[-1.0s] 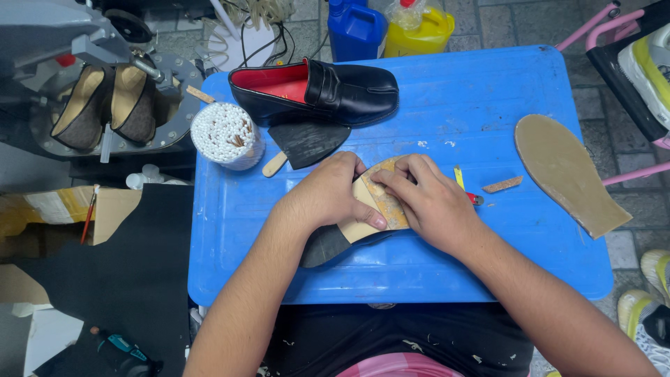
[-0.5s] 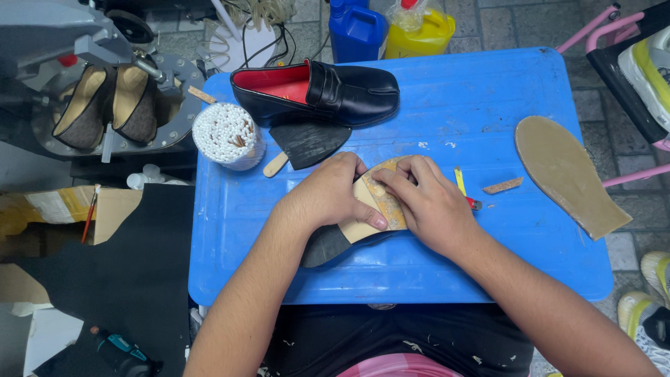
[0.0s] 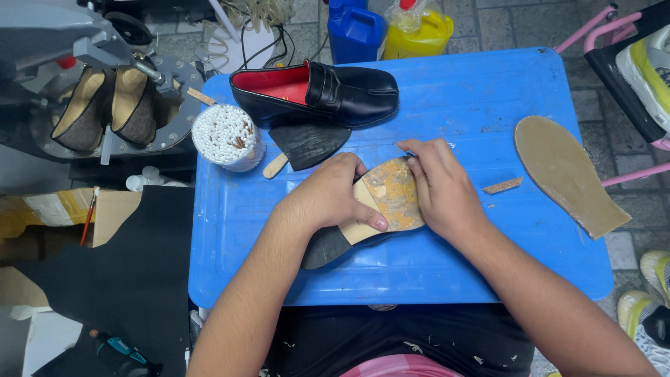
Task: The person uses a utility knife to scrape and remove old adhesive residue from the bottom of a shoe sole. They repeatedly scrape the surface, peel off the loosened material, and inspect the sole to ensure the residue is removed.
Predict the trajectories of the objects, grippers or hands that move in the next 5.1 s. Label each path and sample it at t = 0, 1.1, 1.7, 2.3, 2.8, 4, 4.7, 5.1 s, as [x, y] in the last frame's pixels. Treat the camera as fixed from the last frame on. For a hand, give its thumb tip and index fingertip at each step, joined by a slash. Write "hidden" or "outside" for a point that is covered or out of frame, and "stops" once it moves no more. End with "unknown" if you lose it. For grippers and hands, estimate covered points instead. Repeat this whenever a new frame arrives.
black loafer with worn tan and orange sole: [368, 210] [368, 211] [360, 206] [362, 205] [356, 208] [366, 211] [352, 210] [355, 209]
left hand: [382, 233]/[362, 179] [380, 197]/[376, 189] [380, 187]/[386, 158] [372, 165]/[370, 155] [392, 180]/[385, 175] [374, 166]/[369, 164] [389, 188]/[383, 189] [381, 181]/[370, 180]

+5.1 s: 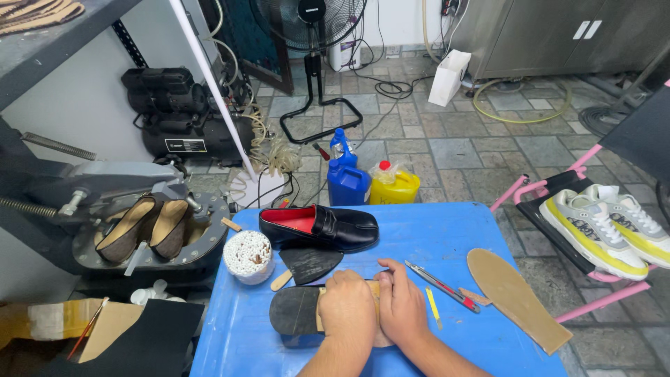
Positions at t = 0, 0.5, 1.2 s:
left hand: [357, 288]/[349, 286] [347, 281]/[344, 273] [367, 309]/[347, 273]
right hand: [384, 277]/[384, 263] [381, 269]/[379, 258] [388, 259]/[385, 253]

